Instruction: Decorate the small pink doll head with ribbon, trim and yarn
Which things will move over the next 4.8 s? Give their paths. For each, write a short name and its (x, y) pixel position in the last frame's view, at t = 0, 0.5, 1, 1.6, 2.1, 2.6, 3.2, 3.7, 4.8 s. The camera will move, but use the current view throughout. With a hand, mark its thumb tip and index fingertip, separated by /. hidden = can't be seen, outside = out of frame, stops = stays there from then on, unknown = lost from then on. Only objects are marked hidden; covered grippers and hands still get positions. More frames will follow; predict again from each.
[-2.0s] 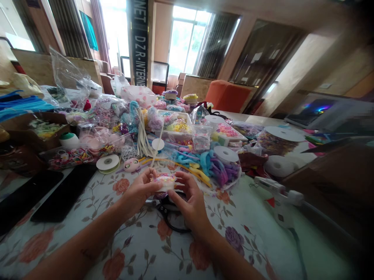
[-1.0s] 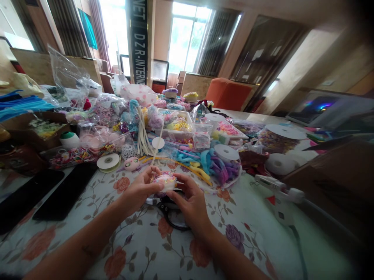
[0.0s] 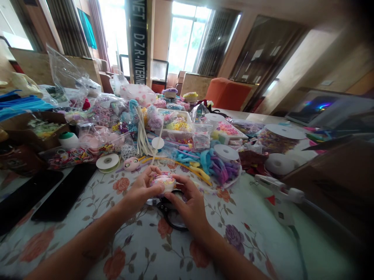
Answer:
left hand: (165, 185)/(160, 176) (166, 185)/(160, 175) (165, 185)/(163, 171) (166, 186)/(163, 166) (164, 183)/(163, 164) (165, 186)/(164, 163) (165, 188)/(163, 162) (162, 184)/(164, 163) (163, 180)/(159, 182)
right hand: (166, 191)/(171, 177) (166, 191)/(172, 177) (167, 189)/(174, 175) (170, 187)/(174, 173) (170, 188)/(175, 173) (170, 188)/(176, 173) (168, 192)/(174, 175) (174, 184)/(178, 172) (168, 191)/(172, 176)

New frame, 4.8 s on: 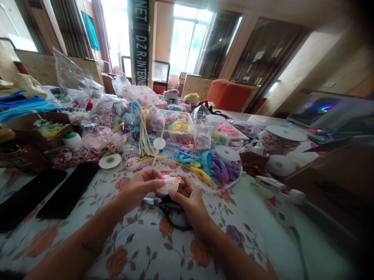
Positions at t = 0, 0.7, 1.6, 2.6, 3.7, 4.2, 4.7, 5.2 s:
left hand: (165, 180)/(161, 182) (165, 185)/(161, 180) (166, 183)/(164, 184) (169, 185)/(169, 175) (169, 188)/(169, 171) (172, 192)/(170, 168) (171, 192)/(168, 168) (171, 196)/(168, 166)
right hand: (169, 191)/(174, 176) (175, 183)/(172, 177) (169, 187)/(172, 179) (170, 188)/(174, 177) (169, 192)/(176, 177) (168, 190)/(178, 175) (166, 193)/(176, 175) (166, 194)/(177, 174)

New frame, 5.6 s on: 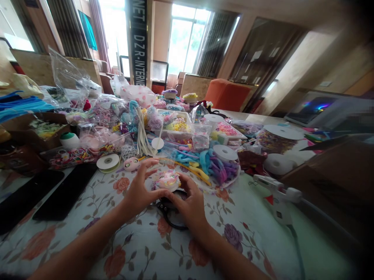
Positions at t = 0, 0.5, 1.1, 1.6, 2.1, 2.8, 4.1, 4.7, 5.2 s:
small pink doll head with trim: (168, 182) (168, 183) (176, 174) (178, 172) (176, 177) (174, 180) (172, 183) (170, 186) (168, 185)
left hand: (168, 190)/(159, 165) (163, 185)/(167, 187) (138, 158)/(142, 164) (162, 180)/(159, 182) (162, 178)/(160, 176) (164, 181)/(168, 166) (160, 178)/(167, 168) (167, 187)/(168, 172) (167, 184)/(167, 172)
right hand: (165, 190)/(175, 174) (163, 191)/(172, 177) (177, 178)/(181, 172) (180, 178)/(182, 169) (176, 188)/(192, 164) (172, 188)/(179, 168) (170, 190)/(176, 174) (167, 196)/(175, 176) (166, 197)/(175, 176)

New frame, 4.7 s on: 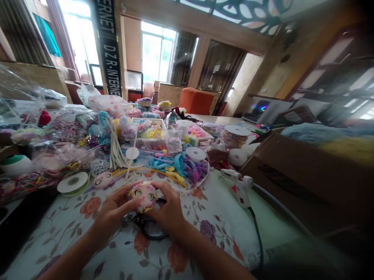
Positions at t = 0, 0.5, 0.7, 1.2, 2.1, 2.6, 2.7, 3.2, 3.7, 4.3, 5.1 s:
small pink doll head with trim: (144, 196) (141, 195) (143, 195) (103, 170) (114, 177) (112, 175) (111, 174) (109, 175) (113, 177) stops
small clear plastic box of decorations: (174, 145) (174, 145) (174, 145) (174, 145) (174, 145) (174, 145) (173, 141) (150, 149) (142, 158) stops
bunch of blue, purple and yellow pipe cleaners: (181, 168) (181, 168) (181, 168) (181, 168) (181, 168) (181, 168) (181, 168) (181, 168) (181, 168) (176, 163) (172, 171)
left hand: (140, 197)/(142, 182) (140, 195)/(141, 182) (141, 193)/(142, 182) (95, 173)/(101, 164) (107, 179)/(110, 167) (106, 178)/(110, 167) (105, 177)/(109, 167) (101, 178)/(108, 169) (105, 179)/(111, 169) stops
right hand: (141, 207)/(148, 184) (140, 208)/(148, 184) (141, 206)/(148, 183) (186, 169)/(182, 173) (174, 172)/(172, 174) (166, 146)/(178, 134) (167, 144)/(179, 133) (140, 151)/(151, 139) (182, 152)/(193, 143) (176, 167)/(178, 155) (164, 180)/(174, 176)

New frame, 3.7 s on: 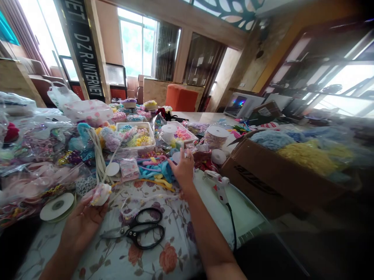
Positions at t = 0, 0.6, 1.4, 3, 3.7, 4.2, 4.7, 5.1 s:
small pink doll head with trim: (101, 194) (102, 194) (101, 195) hidden (103, 197) (102, 196) (101, 196) (109, 257)
bunch of blue, purple and yellow pipe cleaners: (164, 172) (163, 173) (160, 180) (161, 186) (163, 191) (167, 190) (160, 189) (162, 188)
right hand: (169, 159)/(179, 149) (164, 174)/(165, 162) (153, 189)/(162, 183) (163, 179)/(172, 166) (168, 200)/(174, 199) (192, 181)/(190, 177) (170, 180)/(177, 172) (183, 183)/(185, 178)

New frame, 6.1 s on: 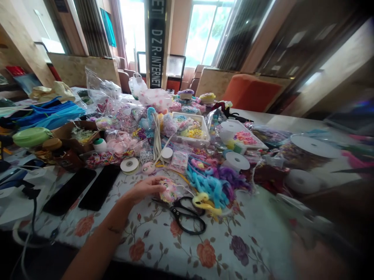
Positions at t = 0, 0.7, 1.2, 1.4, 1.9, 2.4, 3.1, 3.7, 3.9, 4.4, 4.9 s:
small pink doll head with trim: (168, 191) (167, 188) (166, 187) (167, 187) (165, 186) (164, 187) (166, 188) (163, 196) stops
bunch of blue, purple and yellow pipe cleaners: (210, 186) (213, 184) (217, 185) (219, 186) (218, 186) (214, 187) stops
short pale fuzzy trim piece: hidden hidden hidden hidden hidden (196, 169) (204, 165) (171, 186) (171, 198) (171, 201) (176, 188)
left hand: (166, 188)/(170, 182) (166, 180)/(167, 178) (167, 180)/(168, 177) (167, 181)/(168, 177) (169, 188)/(169, 175) (170, 187)/(169, 175) (167, 180)/(168, 174) (170, 190)/(172, 184) (169, 200)/(175, 195) (170, 192)/(171, 187) (167, 184)/(172, 181)
right hand: (292, 231)/(292, 227) (212, 192)/(207, 187) (188, 173)/(188, 175) (192, 173)/(190, 172) (190, 173)/(187, 174) (200, 165)/(202, 168) (207, 161)/(208, 163) (183, 181)/(178, 178) (176, 194)/(171, 183) (172, 204)/(172, 196) (178, 187)/(179, 188)

